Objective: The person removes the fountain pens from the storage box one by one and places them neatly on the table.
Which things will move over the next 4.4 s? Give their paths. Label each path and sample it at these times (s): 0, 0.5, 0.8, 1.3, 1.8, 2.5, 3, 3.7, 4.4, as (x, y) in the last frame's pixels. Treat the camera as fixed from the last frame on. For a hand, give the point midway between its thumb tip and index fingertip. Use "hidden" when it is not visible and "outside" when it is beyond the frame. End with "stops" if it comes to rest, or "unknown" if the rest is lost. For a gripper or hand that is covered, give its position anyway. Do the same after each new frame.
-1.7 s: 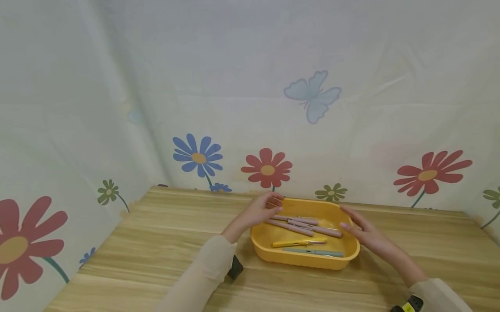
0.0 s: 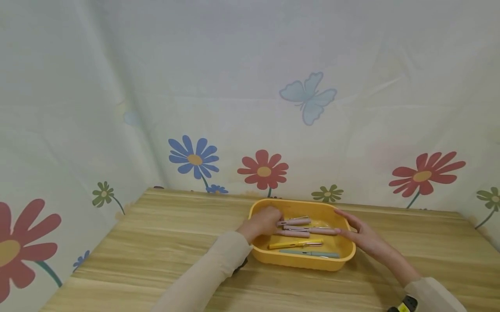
pink fountain pen: (287, 223) (289, 215) (286, 207) (268, 201) (246, 196) (225, 214) stops
left hand: (275, 224) (276, 217) (273, 209) (257, 203) (235, 200) (216, 216) (217, 215) (213, 213) (213, 213)

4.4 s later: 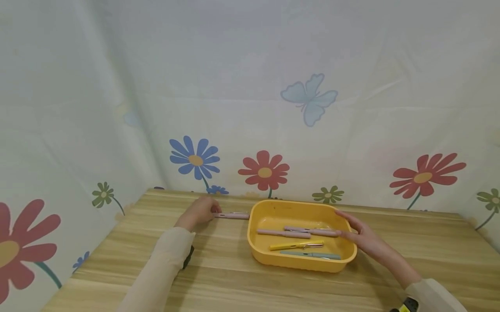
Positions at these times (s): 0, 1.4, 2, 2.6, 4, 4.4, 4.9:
pink fountain pen: (312, 231) (312, 231) (312, 231) (312, 231) (299, 234) (295, 236) (294, 232)
left hand: (213, 213) (265, 212) (286, 216) (293, 222) (283, 232) stops

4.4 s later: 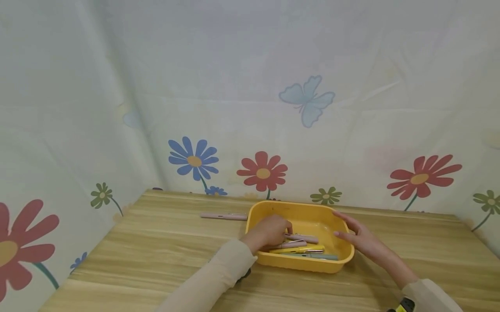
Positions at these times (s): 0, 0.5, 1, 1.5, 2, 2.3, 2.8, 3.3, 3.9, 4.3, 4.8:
pink fountain pen: (293, 237) (292, 233) (278, 208) (243, 204) (223, 211) (219, 217) (220, 221) (221, 223) (219, 222) stops
left hand: (282, 233) (282, 231) (267, 210) (232, 208) (213, 214) (210, 218) (212, 223) (214, 224) (216, 224) (222, 218) (239, 216)

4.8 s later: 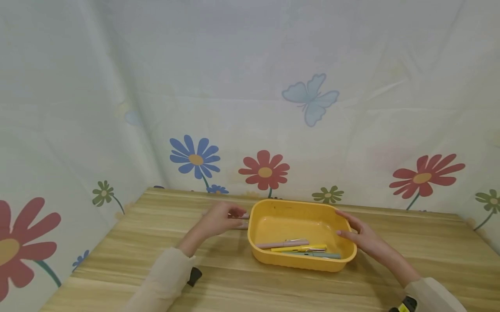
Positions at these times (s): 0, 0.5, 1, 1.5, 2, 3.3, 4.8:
pink fountain pen: (284, 244) (284, 244) (284, 244) (284, 244) (284, 244) (288, 235) (253, 217)
left hand: (241, 215) (263, 223) (274, 232) (272, 240) (273, 242) (278, 235) (243, 220)

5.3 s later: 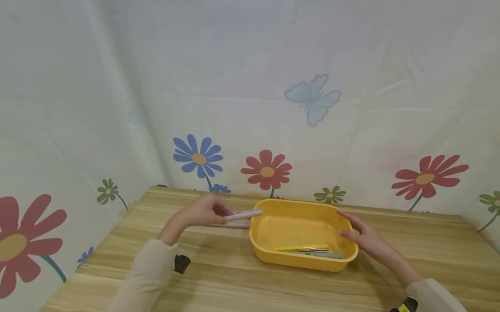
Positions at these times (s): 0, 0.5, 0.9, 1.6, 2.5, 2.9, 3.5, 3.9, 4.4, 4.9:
pink fountain pen: (237, 216) (221, 222) (221, 229) (223, 232) stops
left hand: (225, 218) (212, 222) (210, 227) (212, 230) (217, 231) (217, 232) (215, 229) (216, 226) (229, 221) (251, 219)

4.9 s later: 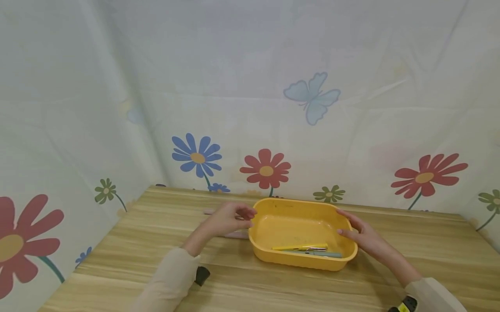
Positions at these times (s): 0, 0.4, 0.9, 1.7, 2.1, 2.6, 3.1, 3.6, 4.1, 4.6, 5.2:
yellow fountain pen: (300, 247) (300, 247) (300, 247) (300, 247) (301, 246) (301, 247) (298, 247) (298, 247) (296, 241) (291, 230) (274, 221)
left hand: (250, 218) (269, 221) (287, 229) (295, 242) (294, 245) (292, 245) (290, 244) (290, 244) (289, 239) (281, 227) (264, 220)

